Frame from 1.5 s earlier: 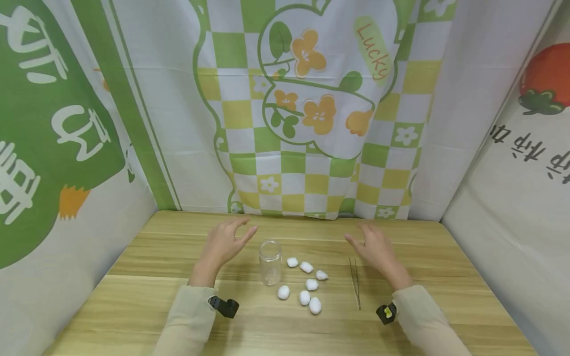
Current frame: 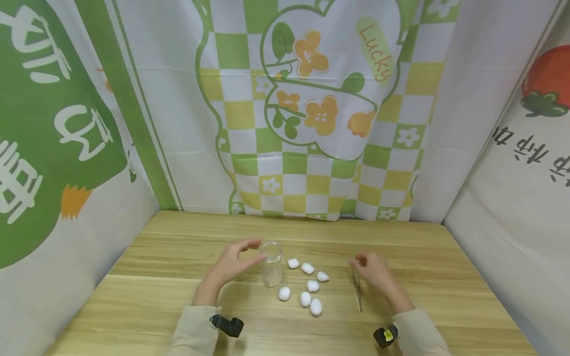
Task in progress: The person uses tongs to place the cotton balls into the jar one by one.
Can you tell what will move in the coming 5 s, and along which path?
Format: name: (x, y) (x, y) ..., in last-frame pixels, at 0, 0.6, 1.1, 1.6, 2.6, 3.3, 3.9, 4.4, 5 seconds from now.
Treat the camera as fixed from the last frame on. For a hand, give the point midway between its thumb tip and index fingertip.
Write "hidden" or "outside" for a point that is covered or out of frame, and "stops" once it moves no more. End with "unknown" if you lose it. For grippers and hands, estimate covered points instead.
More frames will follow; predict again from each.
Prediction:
left hand: (257, 247) (263, 253) stops
right hand: (344, 258) (345, 269) (348, 278) (345, 283) (347, 283) (347, 277) (342, 273) stops

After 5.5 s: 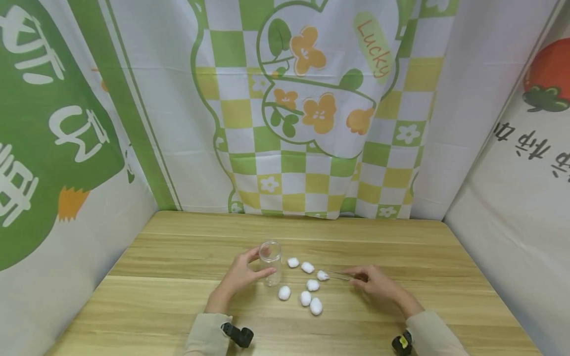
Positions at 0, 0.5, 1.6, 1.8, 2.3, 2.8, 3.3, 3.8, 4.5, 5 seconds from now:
right hand: (337, 274) (334, 275) (333, 277) (332, 277) (332, 277) (333, 276) (335, 272) (336, 270) (336, 280) (334, 286)

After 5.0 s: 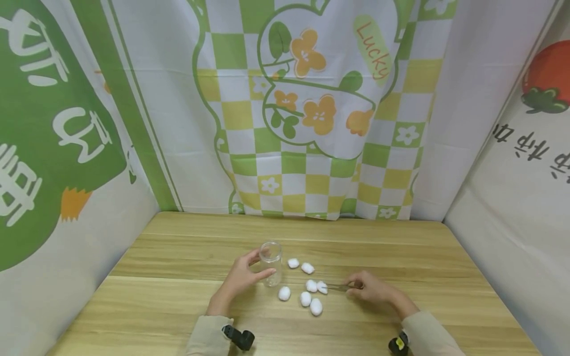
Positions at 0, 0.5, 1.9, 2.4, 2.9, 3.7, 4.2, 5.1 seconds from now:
metal tweezers: (344, 287) (346, 283) (341, 268) (336, 263) (333, 259) (325, 253) (320, 252) (309, 249)
white cotton ball: (322, 287) (324, 283) (319, 266) (312, 260) (309, 257) (301, 251) (296, 249) (285, 247)
right hand: (333, 286) (337, 284) (333, 269) (328, 263) (324, 260) (317, 255) (312, 253) (302, 250)

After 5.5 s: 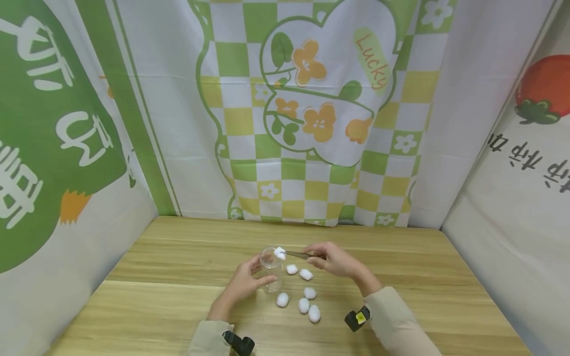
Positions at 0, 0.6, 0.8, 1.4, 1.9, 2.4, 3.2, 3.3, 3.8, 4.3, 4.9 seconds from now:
metal tweezers: (304, 255) (297, 255) (297, 255) (296, 255) (299, 256) (304, 257) (315, 261) (316, 262) (320, 267) (322, 270) (324, 273)
white cotton ball: (280, 253) (274, 255) (274, 255) (276, 282) stops
right hand: (296, 256) (291, 257) (291, 256) (288, 256) (291, 257) (296, 258) (305, 262) (307, 262) (311, 267) (313, 270) (315, 273)

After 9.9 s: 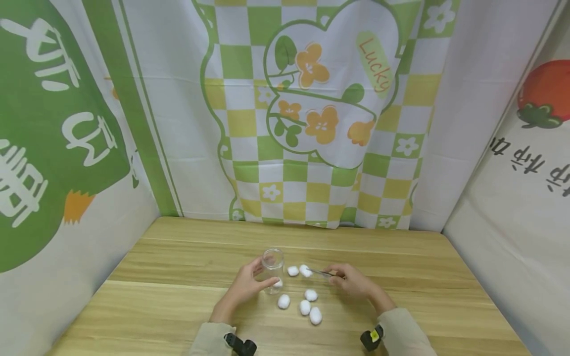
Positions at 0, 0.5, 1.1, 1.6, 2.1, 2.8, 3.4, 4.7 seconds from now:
metal tweezers: (326, 273) (327, 270) (327, 265) (327, 261) (325, 257) (319, 253) (309, 251) (300, 257)
white cotton ball: (305, 271) (306, 266) (305, 261) (305, 257) (303, 253) (296, 249) (285, 248) (277, 281)
right hand: (317, 274) (318, 270) (319, 266) (318, 261) (317, 258) (311, 254) (301, 253) (293, 258)

